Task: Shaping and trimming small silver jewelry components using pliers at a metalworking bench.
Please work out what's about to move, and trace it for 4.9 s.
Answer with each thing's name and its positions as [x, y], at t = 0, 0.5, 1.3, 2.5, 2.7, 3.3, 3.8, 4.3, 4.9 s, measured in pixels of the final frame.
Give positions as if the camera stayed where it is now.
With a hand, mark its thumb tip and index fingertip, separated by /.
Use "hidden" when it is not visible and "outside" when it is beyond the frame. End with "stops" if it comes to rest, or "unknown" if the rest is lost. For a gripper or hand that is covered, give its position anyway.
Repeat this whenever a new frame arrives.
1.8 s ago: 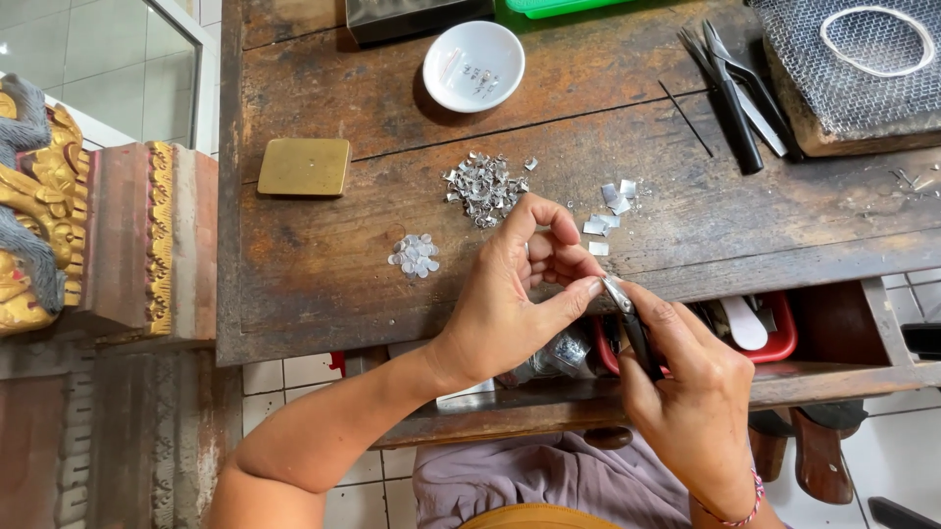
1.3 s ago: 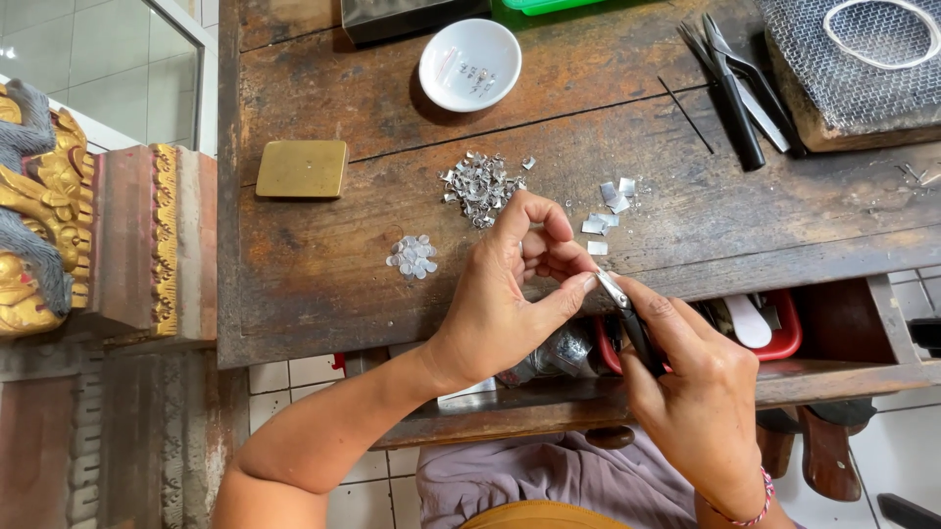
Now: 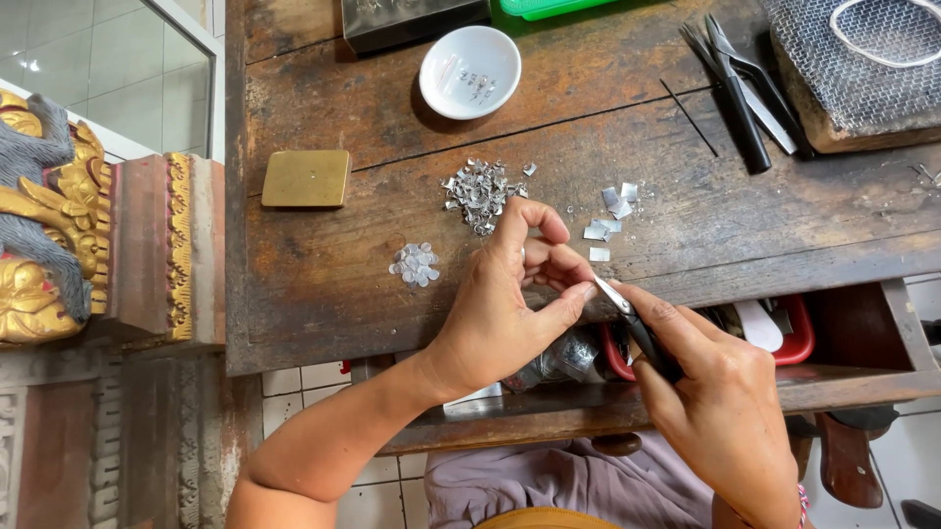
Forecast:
black-handled cutting pliers: [634, 323] [696, 343] [688, 346] [648, 331] stops
small rounded silver piece: [595, 282] [578, 247] [588, 258] [616, 295] [618, 297] [618, 301] stops
left hand: [591, 289]/[561, 248] [575, 253]/[580, 238] [597, 270]/[595, 252] [614, 301]/[609, 262] [618, 306]/[609, 265] [618, 308]/[610, 264] [616, 309]/[607, 269] stops
right hand: [641, 353]/[618, 285] [680, 338]/[657, 306] [684, 343]/[653, 308] [646, 334]/[644, 285] [647, 334]/[643, 286] [644, 334]/[640, 290] [643, 338]/[638, 294] [643, 340]/[641, 287] [657, 353]/[639, 296]

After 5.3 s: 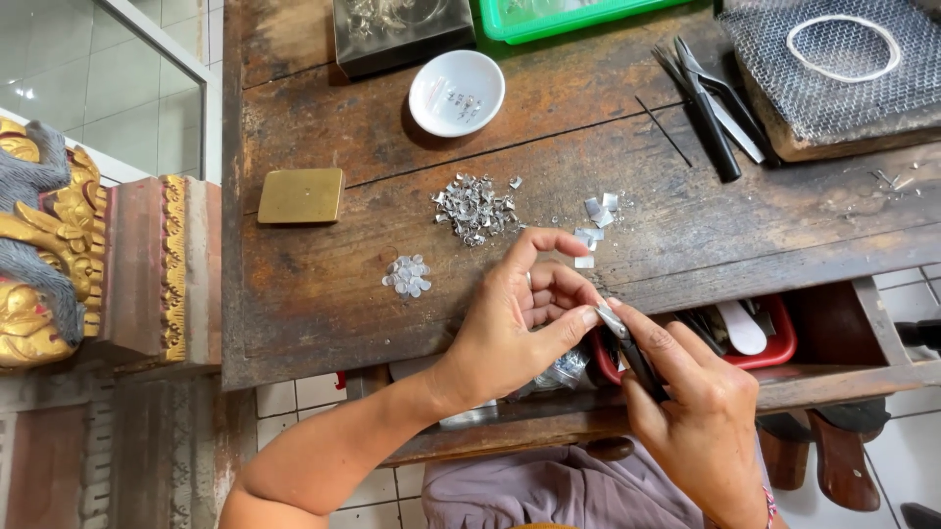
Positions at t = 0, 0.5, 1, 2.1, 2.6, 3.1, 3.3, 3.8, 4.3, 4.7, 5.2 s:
black-handled cutting pliers: [626, 344] [626, 344] [623, 344] [640, 360] [604, 372] [625, 378] [637, 382] [580, 374] [590, 375] stops
small rounded silver piece: [597, 309] [597, 310] [594, 307] [568, 274] [550, 258] hidden hidden hidden hidden hidden hidden
left hand: [597, 316]/[584, 259] [594, 317]/[566, 258] [594, 312]/[563, 265] [560, 273]/[537, 240] [545, 266]/[539, 244] [353, 263]/[364, 247] [335, 260]/[347, 243] [372, 258]/[382, 254] [614, 206]/[610, 187] [588, 211]/[592, 213] [589, 216]/[582, 193]
right hand: [635, 364]/[617, 301] [636, 363]/[618, 301] [632, 373]/[614, 302] [646, 385]/[602, 330] [623, 399]/[580, 340] [636, 394]/[601, 349] [648, 405]/[611, 353] [608, 401]/[567, 343] [614, 388]/[582, 341] stops

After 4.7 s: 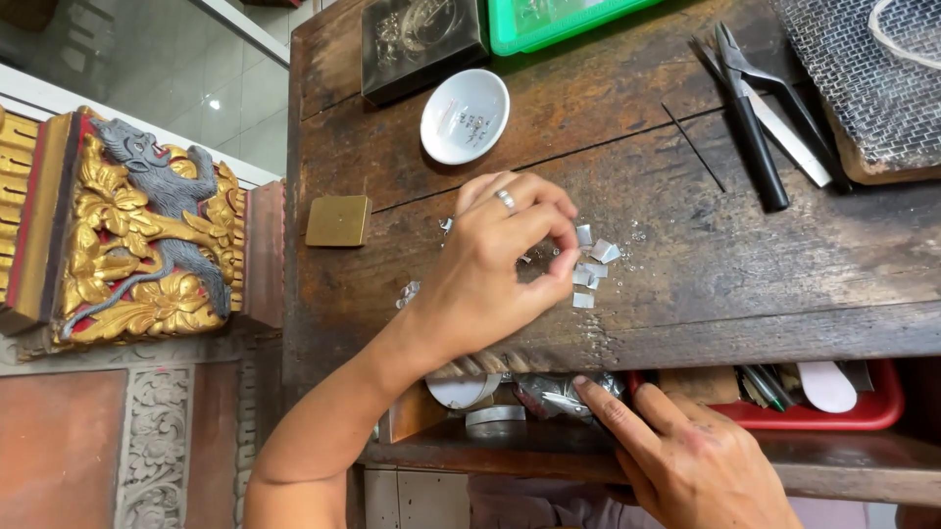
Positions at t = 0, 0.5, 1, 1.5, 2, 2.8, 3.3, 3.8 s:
black-handled cutting pliers: [588, 414] [594, 409] [592, 408] [597, 409] [595, 408] [657, 434] [643, 421] [636, 432]
small silver sheet square: [584, 235] [584, 235] [534, 281] [517, 356] hidden hidden hidden hidden
left hand: [565, 252]/[562, 257] [582, 250]/[572, 226] [531, 288]/[521, 290] [496, 372]/[509, 361] [485, 355]/[490, 349] [545, 349]/[565, 337] [520, 322]/[519, 328] [514, 293]/[513, 311]
right hand: [619, 428]/[582, 380] [622, 431]/[585, 378] [620, 431]/[584, 378] [619, 424]/[586, 372] [620, 431]/[585, 376] [652, 440]/[611, 395] [647, 435]/[610, 388] [635, 448]/[601, 395]

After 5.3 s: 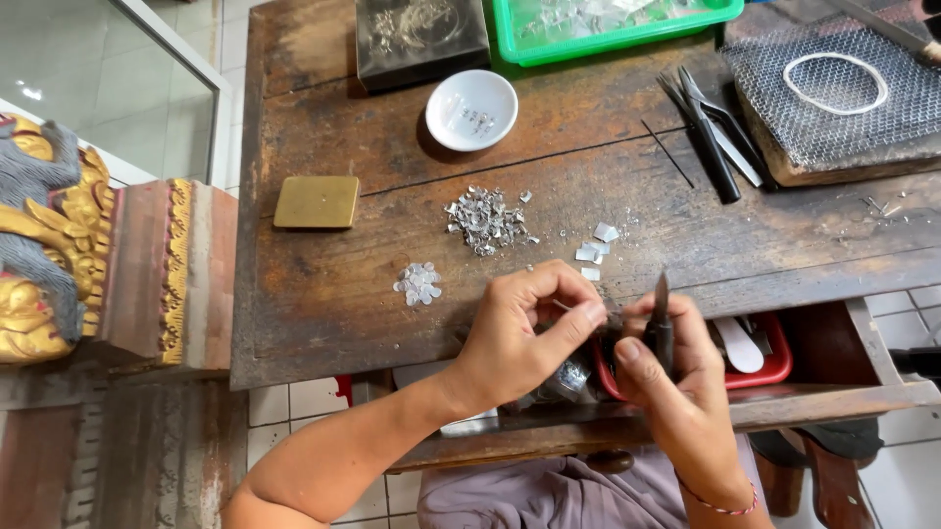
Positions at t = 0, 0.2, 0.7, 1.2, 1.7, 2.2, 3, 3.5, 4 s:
black-handled cutting pliers: [660, 326] [633, 338] [604, 351] [607, 358] [611, 356] [612, 363] [617, 360] [582, 335] [594, 346]
small silver sheet square: [604, 310] [588, 287] [595, 310] [599, 318] [597, 313] [598, 321] [596, 316] [557, 296] [571, 304]
left hand: [601, 310]/[595, 319] [583, 290]/[578, 299] [592, 317]/[575, 332] [597, 322]/[576, 339] [596, 311]/[579, 326] [597, 321]/[578, 337] [596, 321]/[581, 335] [557, 302]/[541, 323] [575, 307]/[551, 323]
right hand: [626, 344]/[631, 323] [601, 361]/[599, 345] [577, 383]/[569, 310] [577, 386]/[572, 359] [584, 385]/[585, 379] [585, 396]/[577, 369] [588, 396]/[586, 374] [561, 370]/[545, 326] [573, 384]/[561, 360]

